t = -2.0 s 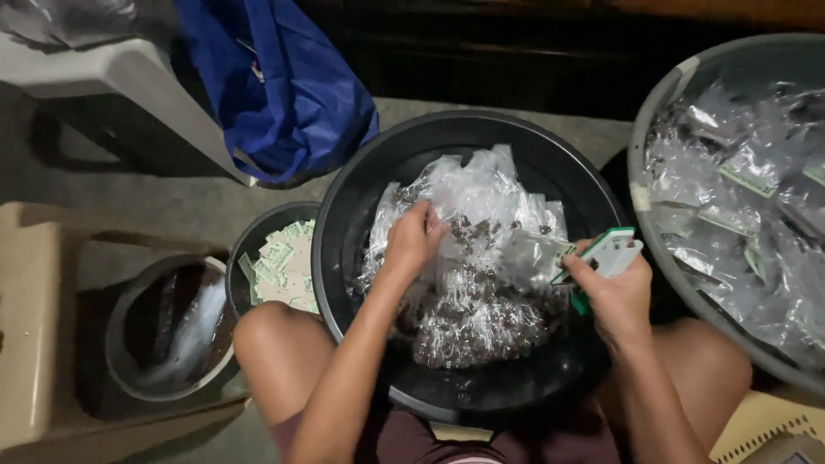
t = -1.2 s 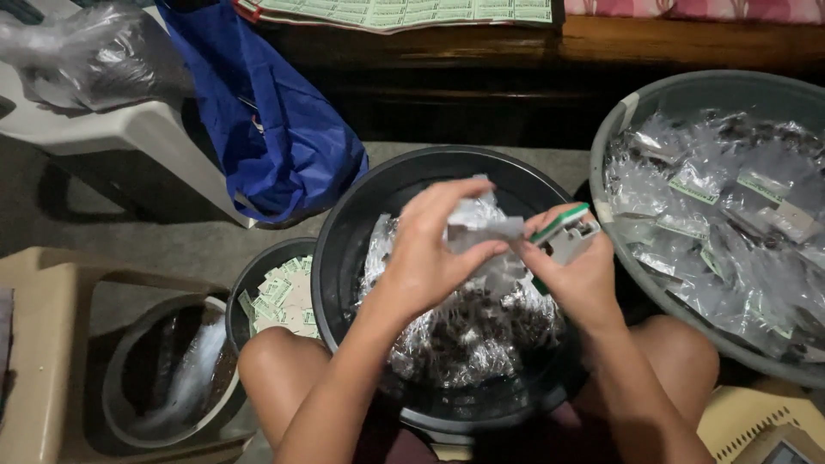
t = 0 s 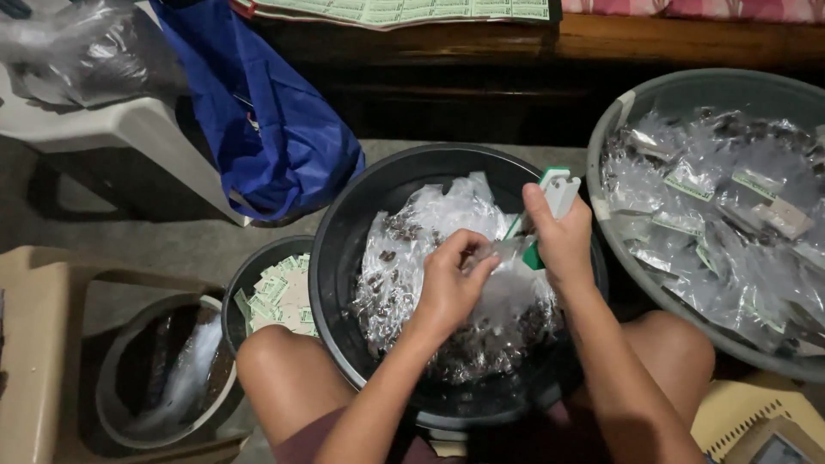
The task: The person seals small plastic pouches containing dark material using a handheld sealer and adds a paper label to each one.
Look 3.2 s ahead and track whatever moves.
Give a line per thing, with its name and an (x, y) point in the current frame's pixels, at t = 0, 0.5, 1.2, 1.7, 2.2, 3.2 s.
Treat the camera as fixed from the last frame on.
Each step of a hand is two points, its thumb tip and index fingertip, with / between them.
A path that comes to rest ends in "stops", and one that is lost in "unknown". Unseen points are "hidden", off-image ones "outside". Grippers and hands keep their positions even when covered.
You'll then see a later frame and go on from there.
green and white stapler-style sealer: (549, 209) (527, 221) (555, 260) (527, 271) (548, 266) (641, 225)
bunch of clear pouches with paper label: (509, 278) (509, 298) (494, 269) (493, 277) (482, 287) (561, 282)
left hand: (499, 264)/(490, 248) (509, 277)/(500, 263) (500, 277)/(466, 244) (484, 271)/(479, 255) (470, 241)/(447, 185) (518, 341)/(518, 317)
right hand: (526, 189)/(536, 211) (507, 201)/(516, 223) (512, 270)/(533, 263) (502, 275)/(519, 261) (509, 283)/(528, 268) (630, 251)/(632, 220)

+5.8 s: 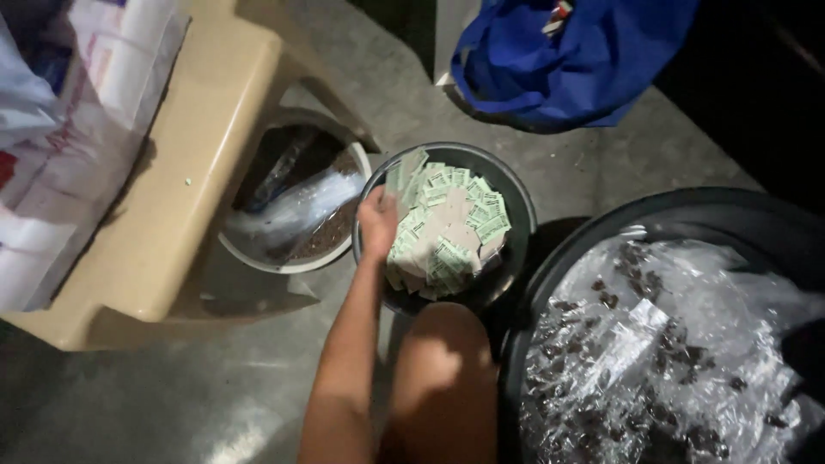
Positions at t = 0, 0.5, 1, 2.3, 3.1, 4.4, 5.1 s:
handful of green paper labels: (405, 178) (376, 175) (608, 338) outside stops
left hand: (392, 199)/(391, 190) (374, 214)/(372, 207) (588, 354)/(594, 338) (609, 358)/(593, 354) outside outside outside

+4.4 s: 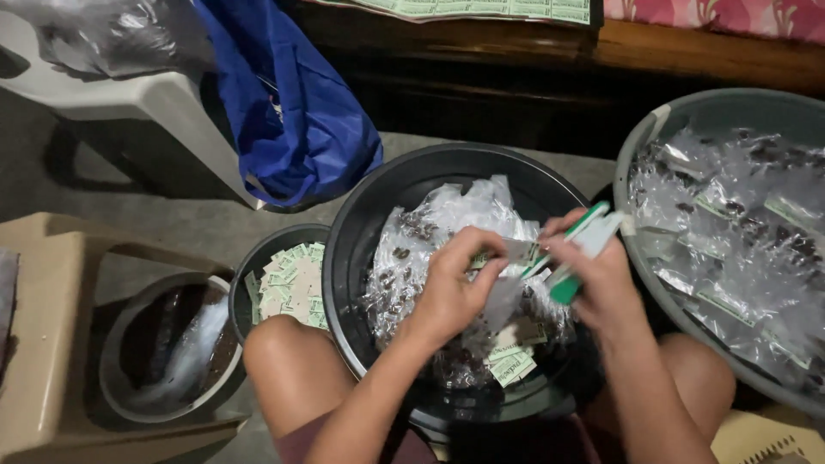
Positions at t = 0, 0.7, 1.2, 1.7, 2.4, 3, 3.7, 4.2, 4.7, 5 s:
green and white stapler-style sealer: (577, 247) (542, 257) (586, 254) (595, 259) (549, 249) (587, 249) (555, 226) (570, 268) (601, 260) (602, 262)
bunch of clear pouches with paper label: (507, 277) (518, 303) (526, 260) (537, 264) (505, 265) (527, 275) (525, 290) (514, 287) (535, 255) (540, 264)
left hand: (508, 264)/(511, 250) (519, 300)/(515, 288) (469, 230)/(461, 240) (462, 260)/(448, 255) (481, 231)/(485, 220) (516, 258)/(521, 248) (521, 284)/(517, 273) (507, 275)/(506, 263) (467, 198)/(465, 196) (464, 196)/(463, 197)
right hand: (559, 249)/(571, 227) (535, 237)/(536, 251) (549, 256)/(568, 250) (562, 256)/(578, 253) (524, 255)/(542, 246) (541, 264)/(560, 249) (540, 214)/(545, 237) (540, 276)/(563, 262) (573, 270)/(585, 256) (574, 270)/(584, 256)

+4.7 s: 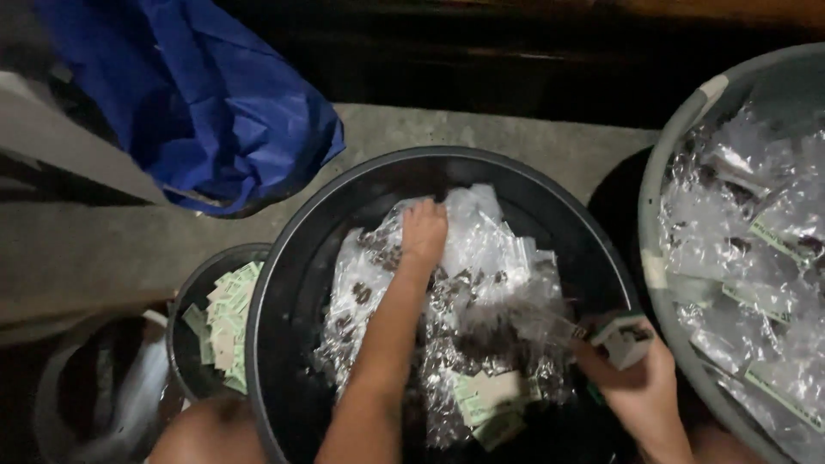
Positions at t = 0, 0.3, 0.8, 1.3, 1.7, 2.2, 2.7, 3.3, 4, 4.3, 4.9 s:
green and white stapler-style sealer: (620, 342) (621, 341) (591, 355) outside outside (617, 392) (591, 368) (654, 385) (602, 432) (561, 442) (611, 458)
bunch of clear pouches with paper label: (526, 325) (532, 335) (501, 356) outside outside outside outside (526, 444) (501, 437) (501, 412) (518, 463)
left hand: (440, 219)/(438, 215) (434, 223)/(434, 222) (499, 291)/(482, 291) outside outside outside (528, 449)/(507, 434) (491, 428)/(471, 402) outside/(461, 374) (475, 399)/(474, 358) outside/(522, 396)
right hand: (579, 352)/(596, 332) (580, 348)/(595, 327) (538, 356)/(568, 344) outside outside (582, 352)/(588, 385) (560, 341)/(568, 364) (636, 353)/(616, 363) (523, 441)/(561, 422) (519, 439)/(544, 427) (558, 455)/(578, 428)

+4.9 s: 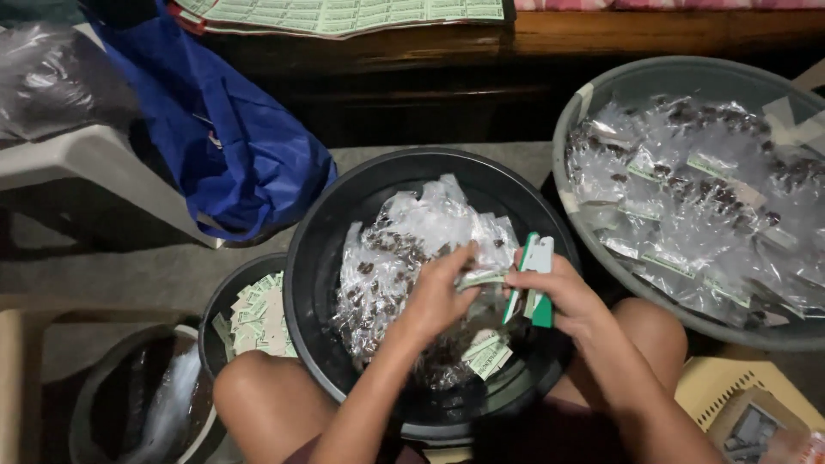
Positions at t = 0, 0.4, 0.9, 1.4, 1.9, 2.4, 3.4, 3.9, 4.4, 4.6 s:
green and white stapler-style sealer: (532, 276) (578, 253) (565, 249) (555, 247) (546, 244) (575, 235) (534, 234) (549, 256) (532, 244) (524, 253)
bunch of clear pouches with paper label: (482, 291) (530, 293) hidden hidden hidden hidden hidden hidden hidden hidden
bunch of clear pouches with paper label: hidden hidden hidden hidden (506, 256) (523, 237) (474, 237) (479, 246) (468, 246) (468, 256)
left hand: (481, 295)/(477, 245) (513, 326)/(518, 300) (458, 314)/(460, 304) (477, 315)/(478, 295) (479, 248)/(483, 250) (439, 200)/(435, 208) (456, 219)/(449, 208) (438, 206)/(445, 193) (443, 230)/(449, 222) (435, 224)/(443, 213)
right hand: (503, 279)/(514, 269) (567, 274)/(570, 247) unknown

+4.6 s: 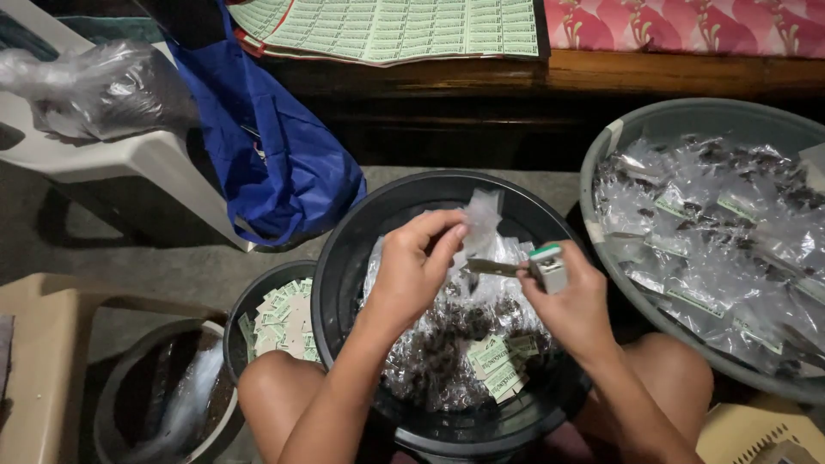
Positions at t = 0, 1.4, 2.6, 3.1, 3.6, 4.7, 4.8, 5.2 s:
green and white stapler-style sealer: (548, 268) (579, 261) (569, 259) (580, 273) (575, 257) (576, 259) (593, 256) (536, 251)
bunch of clear pouches with paper label: (492, 268) (506, 293) (516, 283) (517, 277) (528, 263) (505, 302) (504, 299) (516, 315)
left hand: (464, 234)/(472, 224) (497, 286)/(498, 268) (491, 263)/(489, 253) (460, 215)/(454, 208) (473, 203)/(469, 204) (507, 288)/(506, 267) (502, 283)/(493, 262) (517, 307)/(509, 293)
right hand: (518, 274)/(532, 258) (568, 252)/(575, 236) (535, 276)/(550, 266) (550, 283)/(557, 270) (550, 261)/(559, 255) (532, 276)/(548, 264) (540, 260)/(558, 252) (516, 236)/(524, 258)

